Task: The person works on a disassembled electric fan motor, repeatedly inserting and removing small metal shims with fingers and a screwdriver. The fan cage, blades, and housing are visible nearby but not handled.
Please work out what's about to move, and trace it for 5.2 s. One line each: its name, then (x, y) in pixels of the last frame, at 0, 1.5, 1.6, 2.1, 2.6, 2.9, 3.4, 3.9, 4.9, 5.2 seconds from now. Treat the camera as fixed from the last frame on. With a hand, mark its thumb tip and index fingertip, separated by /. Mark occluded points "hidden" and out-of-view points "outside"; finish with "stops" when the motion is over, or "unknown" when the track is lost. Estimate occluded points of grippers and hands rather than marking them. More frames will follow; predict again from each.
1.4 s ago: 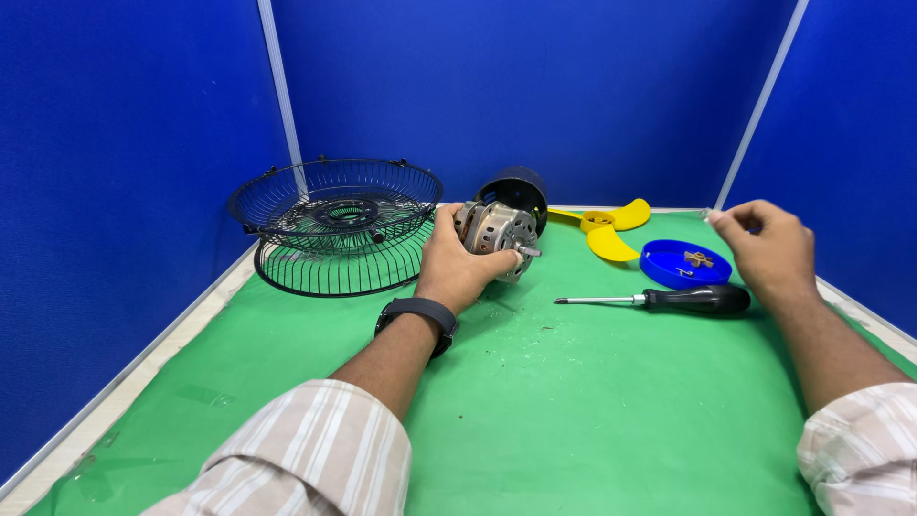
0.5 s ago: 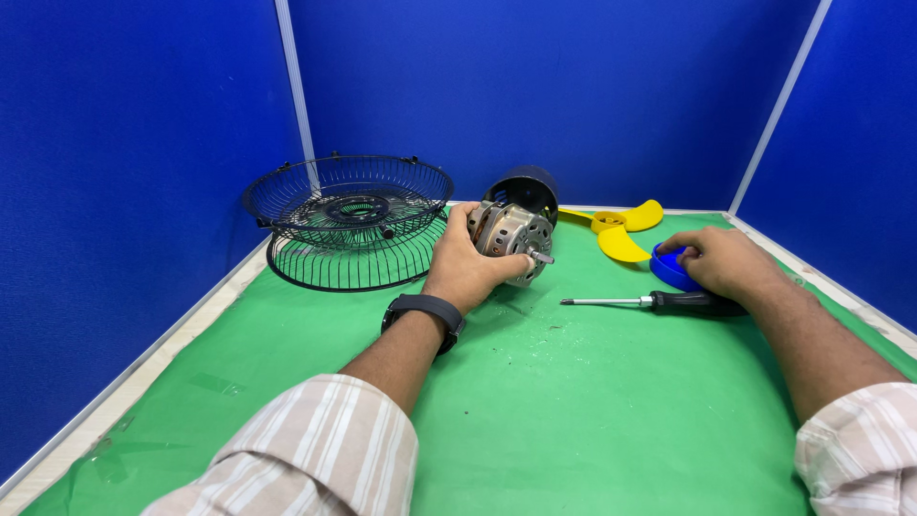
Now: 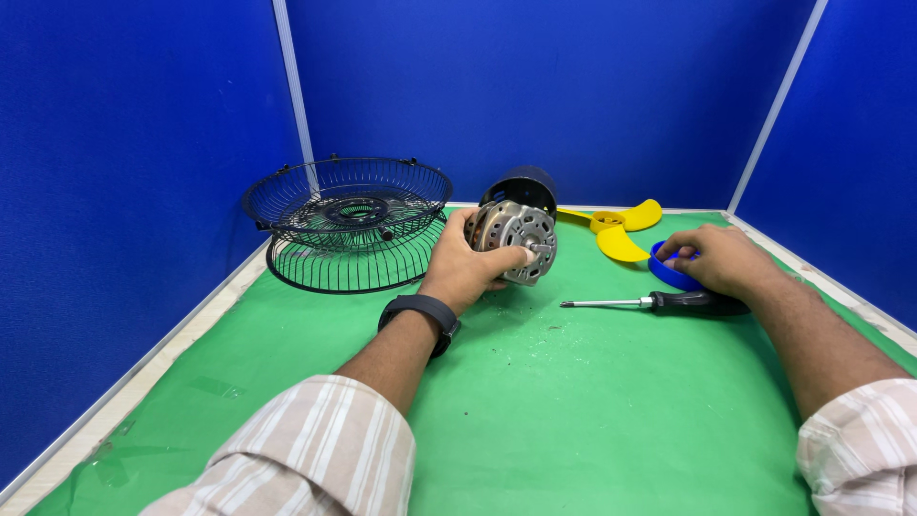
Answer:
metal fan motor: (514, 241) (537, 242) (539, 245) (536, 249) (533, 247) (529, 244) (527, 244) (534, 247) (544, 257) (543, 257)
small metal screw: hidden (556, 209) (552, 209) (543, 228) (541, 226) (537, 224) (538, 223) (544, 226) hidden hidden
left hand: (526, 257)/(488, 214) (556, 257)/(507, 215) (560, 265)/(507, 212) (553, 274)/(505, 214) (552, 278)/(499, 212) (550, 278)/(499, 212) (547, 277)/(495, 209) (547, 288)/(511, 209) (544, 300)/(527, 217) (545, 300)/(529, 215)
right hand: (669, 264)/(660, 255) (562, 211)/(568, 204) (558, 209)/(564, 205) (565, 230)/(551, 218) (562, 233)/(551, 222) (555, 231)/(547, 222) (552, 225)/(547, 218) (552, 246)/(546, 222) (553, 241)/(560, 239) (555, 239)/(558, 235)

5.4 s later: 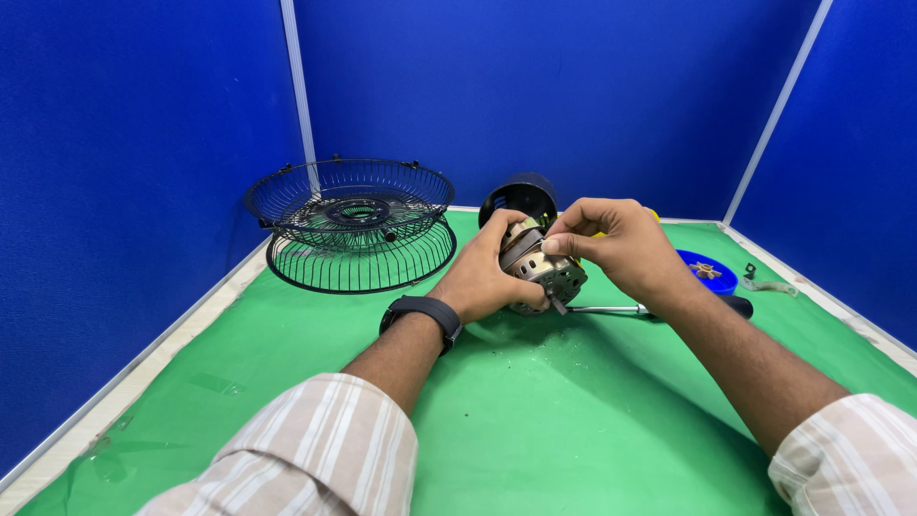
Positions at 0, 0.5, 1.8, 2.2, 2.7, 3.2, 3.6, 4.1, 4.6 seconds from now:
left hand: (542, 301)/(532, 224) (538, 305)/(528, 229) (538, 309)/(533, 216) (536, 306)/(534, 220) (537, 301)/(516, 220) (532, 305)/(532, 234) (535, 244)/(545, 225) (526, 238)/(527, 229) (530, 233)/(530, 227)
right hand: (553, 246)/(558, 241) (547, 251)/(547, 245) (544, 254)/(542, 247) (543, 253)/(541, 244) (540, 251)/(543, 237) (548, 242)/(549, 236) (548, 230)/(555, 233) (546, 255)/(541, 223) (526, 288)/(561, 208)

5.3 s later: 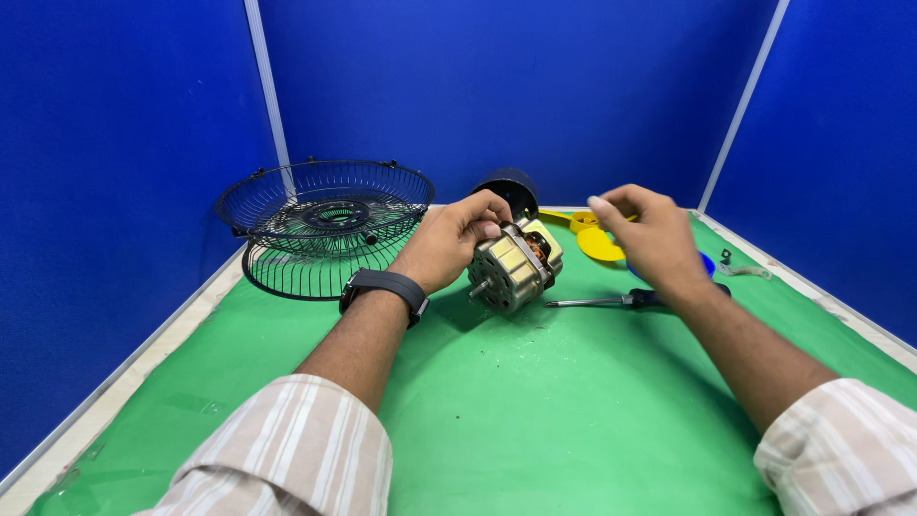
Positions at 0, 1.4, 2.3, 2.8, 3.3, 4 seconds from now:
small metal nut: hidden (633, 205) (530, 224) (535, 224) (537, 231) (542, 239)
left hand: (492, 225)/(505, 218) (494, 234)/(509, 226) (513, 237)/(520, 225) (518, 249)/(519, 233) stops
right hand: (594, 204)/(601, 205) (637, 206)/(643, 202) (537, 225)/(533, 225) (538, 230)/(543, 227) (544, 230)/(546, 235) (552, 248)/(538, 233)

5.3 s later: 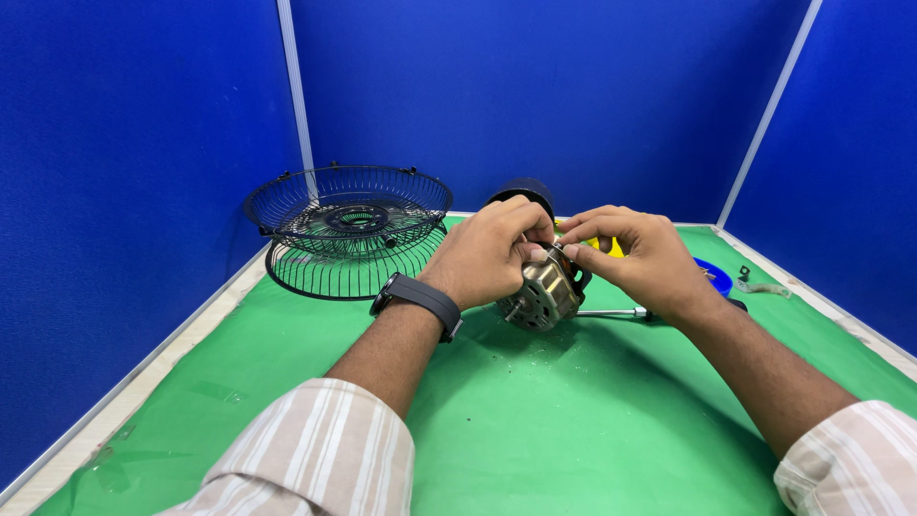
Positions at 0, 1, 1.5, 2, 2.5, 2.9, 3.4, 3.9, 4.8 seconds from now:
left hand: (542, 255)/(541, 241) (537, 267)/(544, 246) (540, 271)/(545, 253) (562, 280)/(553, 255) (553, 284)/(563, 252) (541, 273)/(550, 249) (542, 276)/(548, 248) (551, 274)/(558, 246) (550, 273)/(555, 250)
right hand: (570, 254)/(561, 239) (560, 241)/(575, 245) (564, 241)/(566, 253) (573, 245)/(575, 242) (580, 234)/(574, 248) (570, 234)/(567, 250) (565, 247)/(569, 248) (573, 246)/(583, 255) (574, 249)/(575, 245)

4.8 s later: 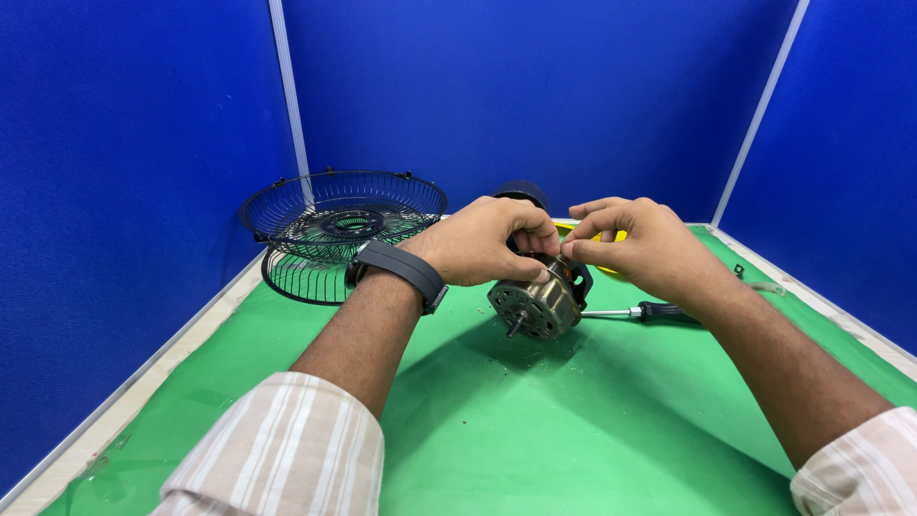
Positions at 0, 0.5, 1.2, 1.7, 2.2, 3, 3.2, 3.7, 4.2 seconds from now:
right hand: (568, 253)/(570, 249) (577, 268)/(566, 252) (578, 270)/(565, 255) (575, 266)/(565, 252) (572, 266)/(561, 251) (583, 260)/(564, 242) (579, 267)/(560, 246) (583, 266)/(562, 246) (587, 270)/(561, 245)

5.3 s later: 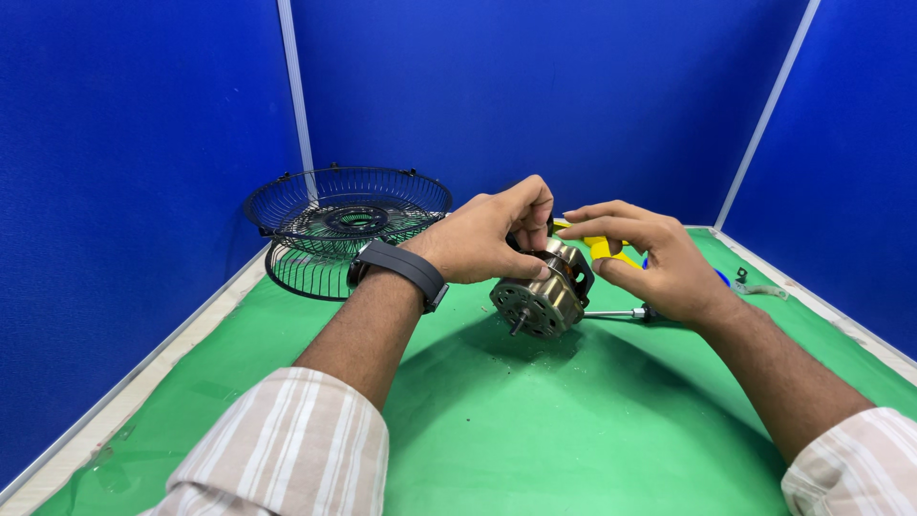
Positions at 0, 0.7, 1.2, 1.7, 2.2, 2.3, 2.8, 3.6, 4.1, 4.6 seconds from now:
left hand: (542, 272)/(536, 225) (540, 272)/(531, 228) (539, 273)/(532, 225) (541, 271)/(533, 225) (546, 274)/(535, 229) (547, 273)/(534, 230) (552, 273)/(538, 229) (560, 271)/(541, 226) stops

